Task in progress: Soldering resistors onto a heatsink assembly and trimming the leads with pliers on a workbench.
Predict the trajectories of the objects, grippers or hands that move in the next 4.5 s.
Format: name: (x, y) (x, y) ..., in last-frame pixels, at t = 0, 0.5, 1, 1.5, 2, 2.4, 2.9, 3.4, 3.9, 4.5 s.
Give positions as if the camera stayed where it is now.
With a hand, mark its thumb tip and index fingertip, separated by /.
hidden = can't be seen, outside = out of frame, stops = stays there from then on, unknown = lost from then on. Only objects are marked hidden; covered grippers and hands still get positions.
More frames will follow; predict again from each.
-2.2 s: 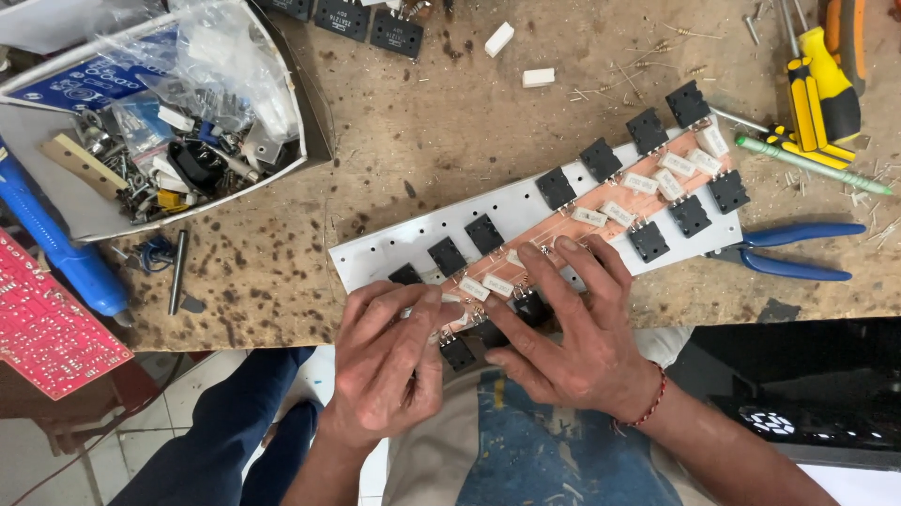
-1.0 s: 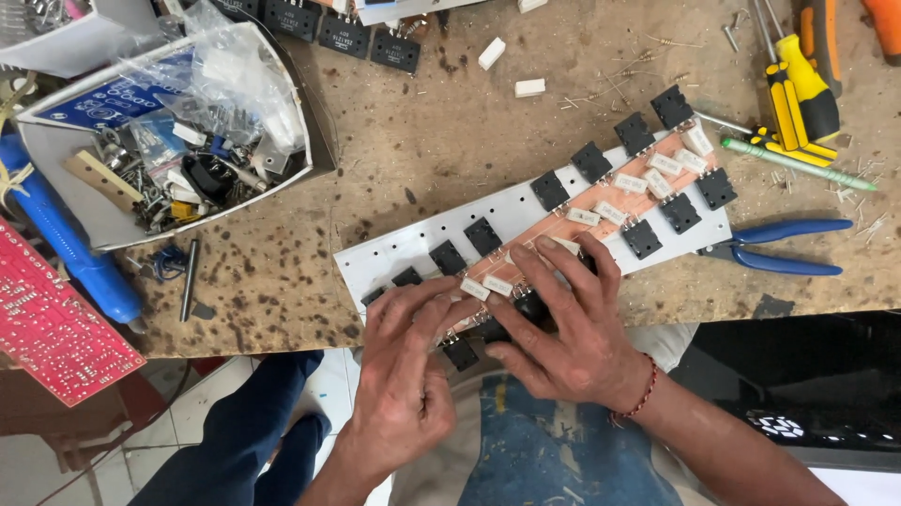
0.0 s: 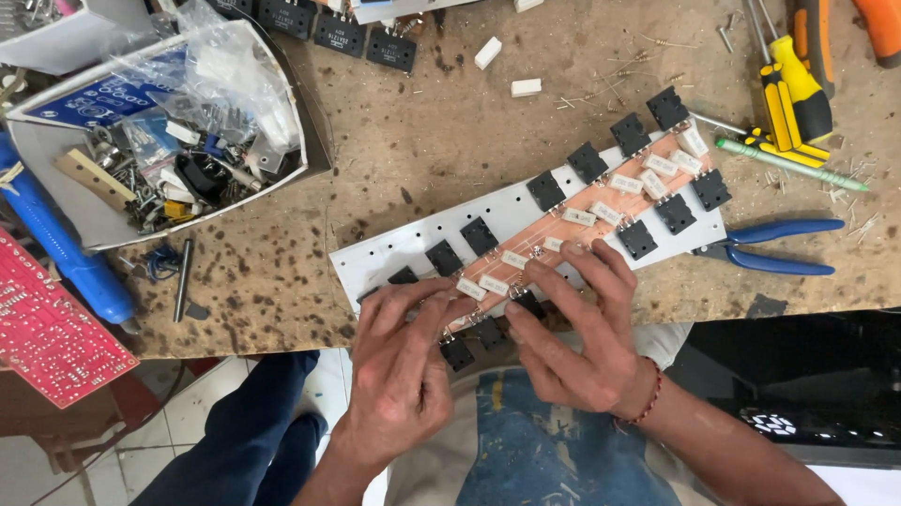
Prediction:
left hand: (420, 339)/(451, 298) (412, 339)/(435, 300) (424, 338)/(444, 312) (385, 320)/(397, 298) (425, 333)/(452, 302) (420, 332)/(451, 297) (420, 335)/(443, 294) (422, 330)/(427, 293) (419, 335)/(438, 291) (412, 336)/(438, 299)
right hand: (520, 336)/(502, 309) (479, 314)/(477, 303) (508, 336)/(492, 316) (510, 328)/(485, 302) (513, 330)/(484, 294) (522, 340)/(486, 294) (520, 326)/(484, 303) (525, 324)/(477, 294) (526, 343)/(481, 302) (522, 344)/(484, 305)

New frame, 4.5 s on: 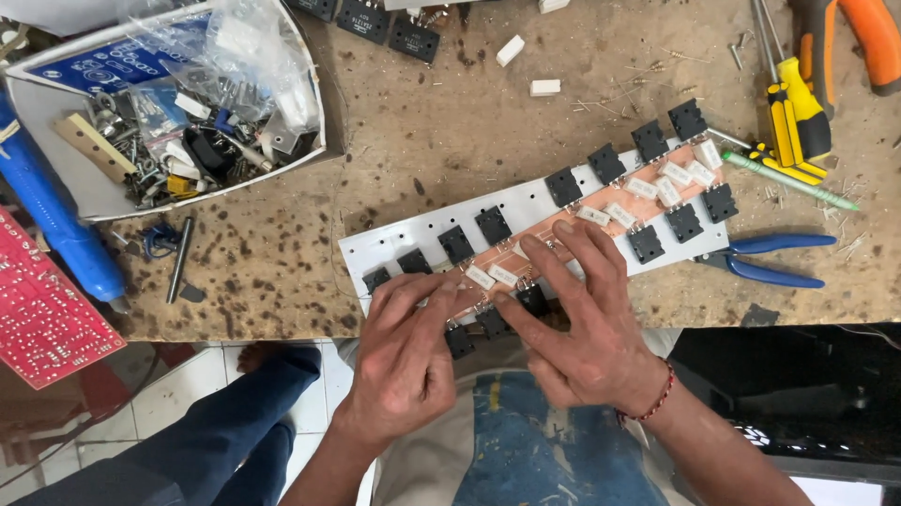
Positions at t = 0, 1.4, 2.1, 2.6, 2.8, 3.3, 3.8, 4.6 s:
orange-handled soldering iron: hidden hidden outside (886, 252) (852, 268) (762, 312) (649, 374) (625, 344)
thin solder wire: hidden hidden hidden hidden hidden (298, 299) (379, 260) (370, 279)
left hand: (423, 325)/(454, 289) (295, 296)/(300, 271) (303, 278)/(335, 248) (270, 270)/(315, 241) (273, 291)/(318, 267) (338, 346)/(337, 353) (465, 356)/(465, 354) (445, 350)/(445, 349)
right hand: (534, 338)/(496, 298) (588, 386)/(556, 314) outside unknown

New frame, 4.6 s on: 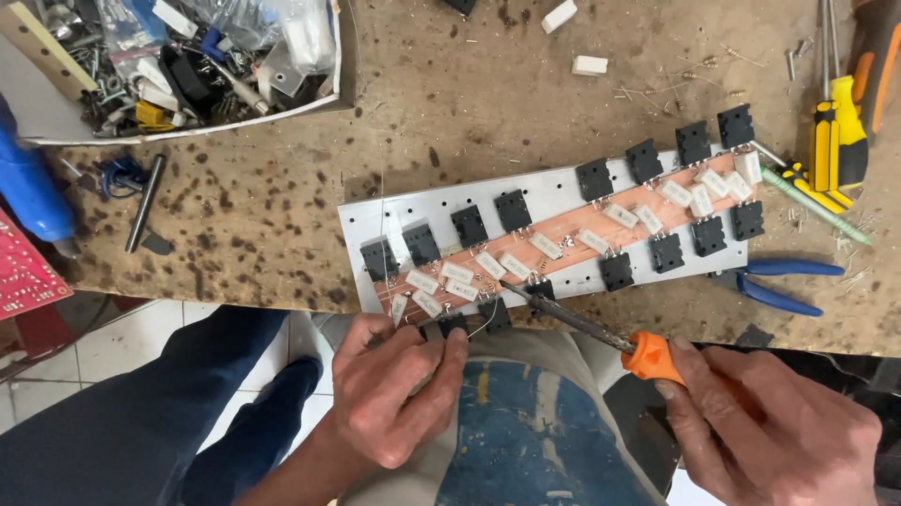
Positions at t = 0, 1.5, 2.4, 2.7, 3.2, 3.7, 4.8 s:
thin solder wire: (384, 253) (389, 249) (387, 249) (388, 249) (389, 249) (395, 240) (394, 230)
left hand: (461, 342)/(462, 341) (465, 333)/(467, 334) (462, 331)/(463, 332) (457, 329)/(461, 328) (461, 333)/(462, 330) (462, 343)/(481, 317) (466, 329)/(491, 286)

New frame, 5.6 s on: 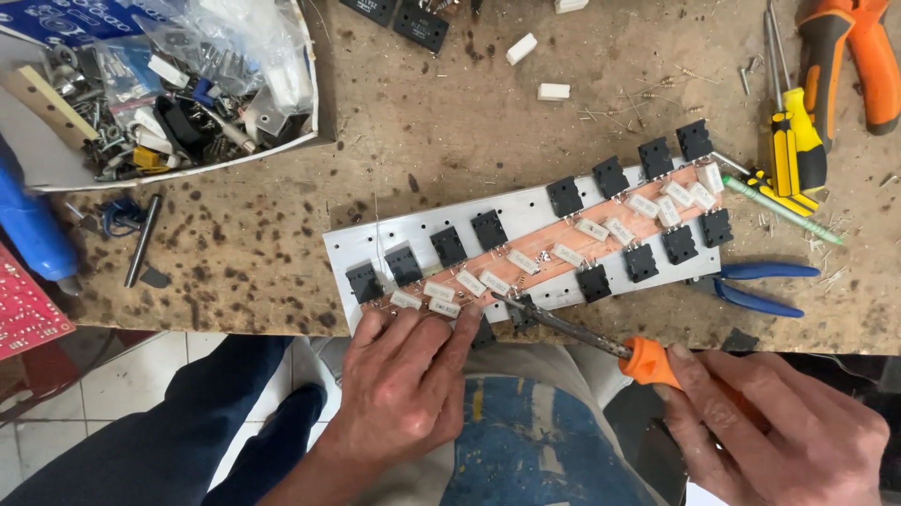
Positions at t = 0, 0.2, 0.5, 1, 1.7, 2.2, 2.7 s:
orange-handled soldering iron: (642, 360) (639, 359) (632, 357) (626, 352) (622, 359) stops
left hand: (446, 345)/(476, 299) (446, 348)/(472, 311) (441, 351)/(465, 317) stops
right hand: (662, 396)/(671, 357) (659, 399)/(667, 356) (652, 401)/(657, 353) (651, 398)/(653, 350) (664, 410)/(643, 356) stops

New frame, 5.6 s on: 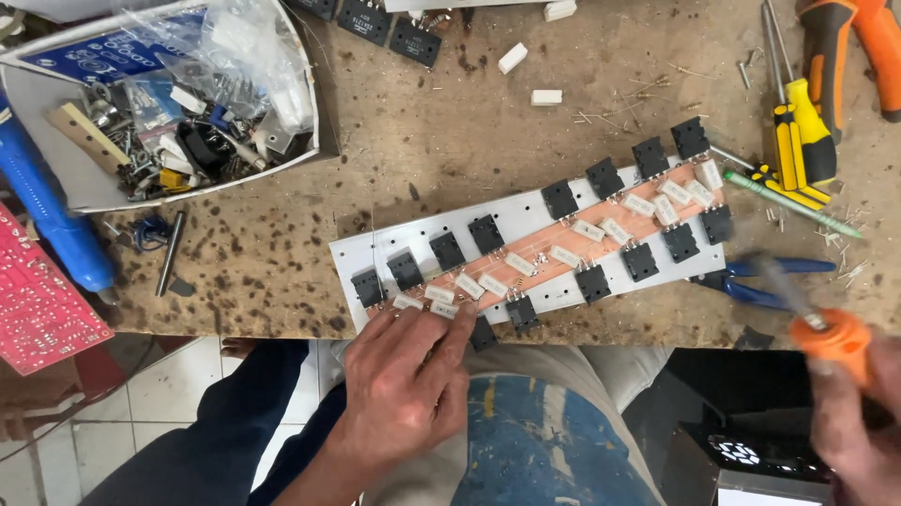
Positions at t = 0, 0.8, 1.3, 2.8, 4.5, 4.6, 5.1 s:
orange-handled soldering iron: (831, 336) (625, 355) (608, 366) (613, 371) hidden hidden outside
thin solder wire: (374, 250) (373, 253) (378, 253) (386, 236) hidden hidden hidden
left hand: (440, 343)/(476, 302) (424, 328)/(436, 323) (433, 321)/(451, 309) (448, 326)/(467, 298) (445, 331)/(483, 303) (445, 333)/(487, 303) (450, 339)/(491, 312)
right hand: (823, 359)/(816, 335) (665, 394)/(685, 362) (675, 448)/(663, 370) (670, 455)/(669, 385) unknown

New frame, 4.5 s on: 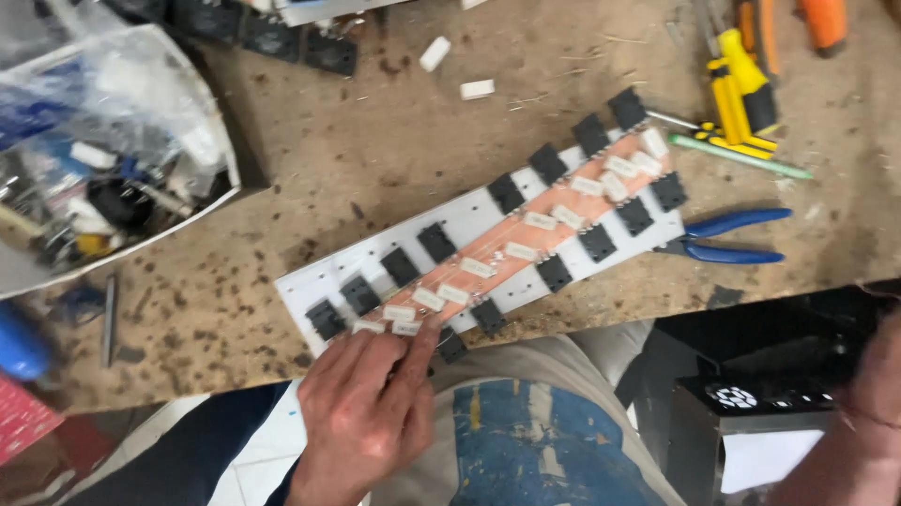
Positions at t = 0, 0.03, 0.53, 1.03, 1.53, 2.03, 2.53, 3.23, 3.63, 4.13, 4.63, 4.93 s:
orange-handled soldering iron: hidden hidden (883, 198) hidden hidden hidden (844, 201) stops
blue-handled cutting pliers: (719, 240) (719, 240) (719, 240) (719, 240) (714, 260) (660, 372) (483, 394) (568, 388) (616, 411) (541, 356) (529, 368) (533, 367)
thin solder wire: hidden hidden hidden (322, 279) (321, 279) (317, 280) (302, 284) (305, 291) (287, 302) (310, 286) (316, 269) (316, 269)
left hand: (401, 359)/(437, 322) (401, 362)/(441, 323) (406, 368)/(445, 331) (393, 372)/(422, 328) (398, 372)/(422, 331) (397, 361)/(416, 329) (382, 362)/(398, 330) (358, 387)/(376, 364) (333, 370)/(345, 357) (379, 363)/(386, 344) (385, 344)/(377, 352) (387, 348)/(379, 349)

